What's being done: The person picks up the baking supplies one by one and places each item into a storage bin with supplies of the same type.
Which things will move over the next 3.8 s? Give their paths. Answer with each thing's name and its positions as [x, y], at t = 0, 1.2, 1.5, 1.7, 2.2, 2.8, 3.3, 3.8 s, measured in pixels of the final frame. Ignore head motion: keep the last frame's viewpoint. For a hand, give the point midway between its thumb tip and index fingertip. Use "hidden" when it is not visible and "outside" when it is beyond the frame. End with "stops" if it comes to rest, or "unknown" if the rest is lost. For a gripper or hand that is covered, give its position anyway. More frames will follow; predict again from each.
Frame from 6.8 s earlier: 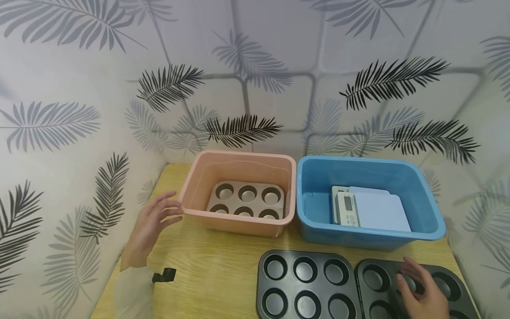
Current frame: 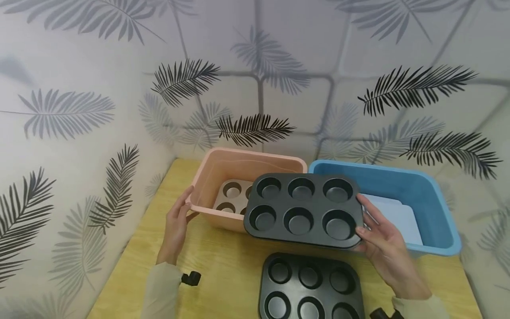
black six-cup muffin tray: [300, 206] [252, 178] [247, 180] [246, 183] [247, 190] [251, 202] stops
right hand: [352, 208] [291, 169] [283, 169] [279, 171] [276, 182] [299, 197] [319, 221] [339, 257]

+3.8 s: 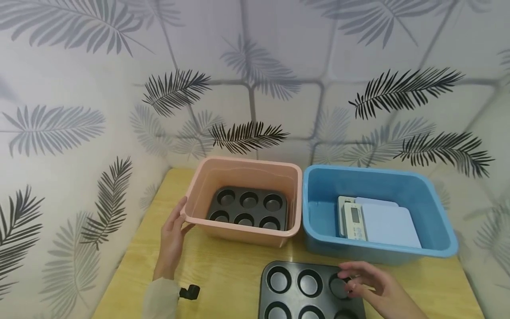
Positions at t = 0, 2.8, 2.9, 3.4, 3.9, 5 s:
black six-cup muffin tray: [311, 301] hidden [311, 298] [318, 298] [311, 294] [296, 231]

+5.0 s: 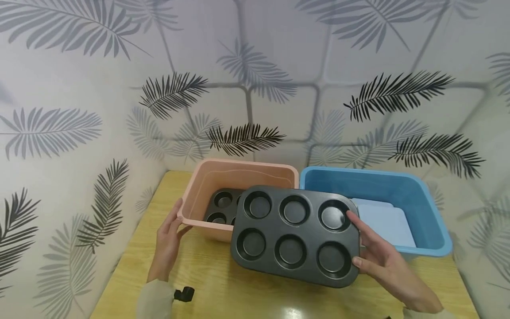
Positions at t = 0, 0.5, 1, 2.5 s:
black six-cup muffin tray: [292, 231] [282, 198] [258, 185] [244, 204]
right hand: [345, 228] [329, 201] [303, 182] [275, 186]

